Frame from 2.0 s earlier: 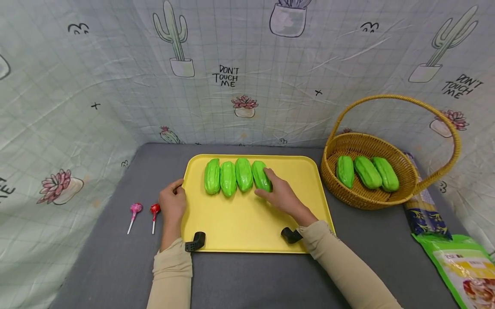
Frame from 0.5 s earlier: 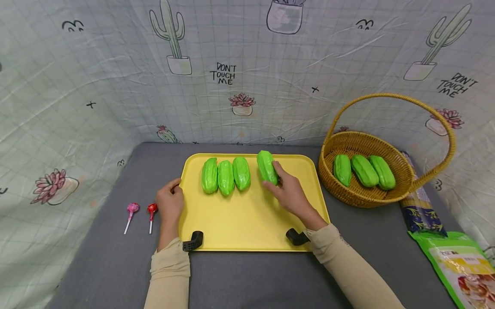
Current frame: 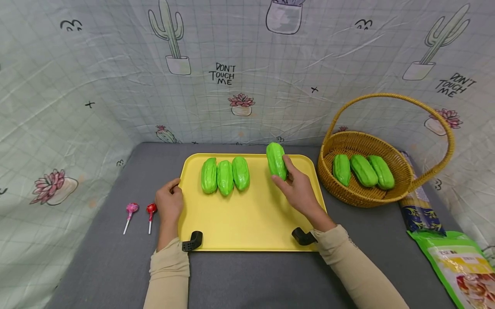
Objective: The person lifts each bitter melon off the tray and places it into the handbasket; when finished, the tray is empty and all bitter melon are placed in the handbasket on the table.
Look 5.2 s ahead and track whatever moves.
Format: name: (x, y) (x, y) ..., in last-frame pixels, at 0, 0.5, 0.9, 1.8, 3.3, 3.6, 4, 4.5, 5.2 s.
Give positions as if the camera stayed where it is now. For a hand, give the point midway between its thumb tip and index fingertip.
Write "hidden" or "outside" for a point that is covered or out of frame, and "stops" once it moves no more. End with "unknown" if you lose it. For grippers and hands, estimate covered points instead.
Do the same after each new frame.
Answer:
green bitter melon: (276, 160) (294, 157) (308, 155) (331, 155) (333, 158) (332, 158) (332, 161) (330, 164) (330, 167)
right hand: (277, 165) (296, 161) (309, 159) (333, 159) (335, 159) stops

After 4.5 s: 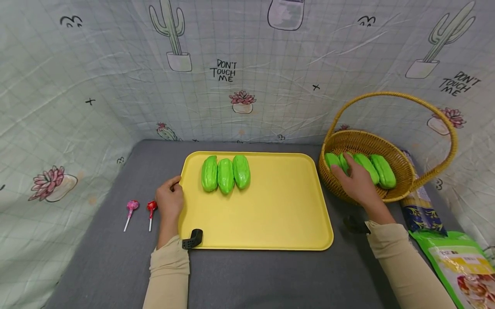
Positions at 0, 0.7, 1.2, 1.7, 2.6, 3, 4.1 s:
right hand: (338, 158) (339, 157) (327, 157) (297, 163) (262, 175) (252, 177) (238, 174)

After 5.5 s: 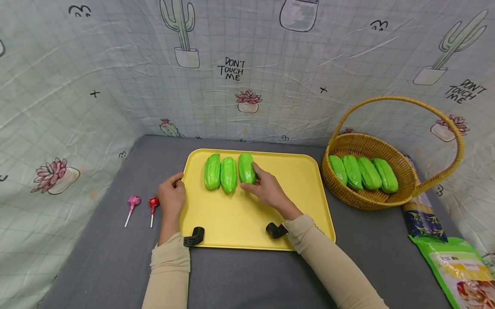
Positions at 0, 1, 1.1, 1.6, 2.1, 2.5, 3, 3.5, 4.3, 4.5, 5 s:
green bitter melon: (247, 169) (254, 165) (256, 165) (267, 160) (285, 160) (300, 158) (322, 157) (344, 153) (377, 157) (380, 160) (381, 164)
right hand: (246, 172) (253, 170) (256, 169) (267, 166) (285, 165) (299, 164) (324, 163) (345, 159) (377, 160) (381, 162) (381, 165)

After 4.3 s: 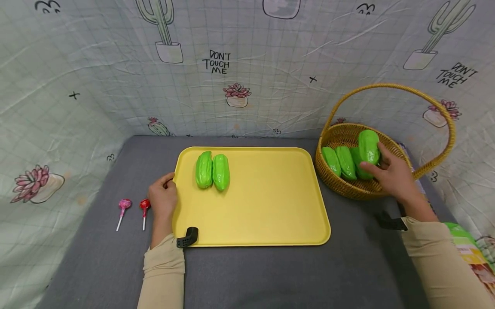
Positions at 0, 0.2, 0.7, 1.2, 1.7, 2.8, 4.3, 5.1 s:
green bitter melon: (369, 148) (372, 151) (373, 154) stops
right hand: (370, 151) (373, 153) (374, 156) (379, 157) (385, 157) (377, 147) (305, 152) (259, 165)

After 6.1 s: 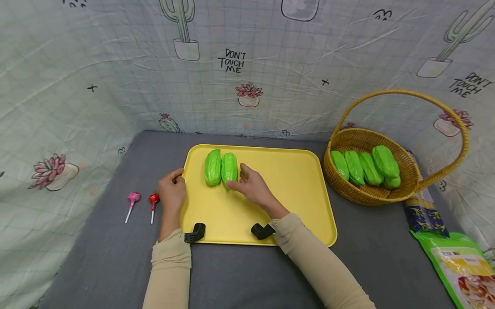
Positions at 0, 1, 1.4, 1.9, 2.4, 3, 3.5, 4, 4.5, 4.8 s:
green bitter melon: (229, 170) (228, 170) (226, 169) (225, 169) (226, 169) (229, 166) (235, 162) (246, 159) (262, 157) (273, 157)
right hand: (233, 171) (226, 173) (225, 172) (225, 173) (228, 173) (231, 170) (237, 167) (248, 165) (264, 163) (276, 163)

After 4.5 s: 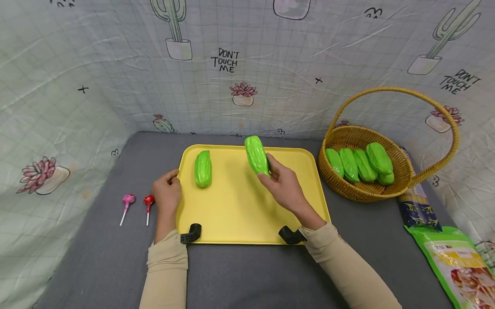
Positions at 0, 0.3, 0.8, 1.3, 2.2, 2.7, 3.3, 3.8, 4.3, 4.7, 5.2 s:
green bitter melon: (257, 156) (268, 156) (293, 154) (319, 153) (358, 155) (362, 156) stops
right hand: (259, 162) (271, 162) (297, 161) (325, 159) (363, 159) (368, 159) (368, 160) (369, 160) (371, 160) (376, 160) (375, 157)

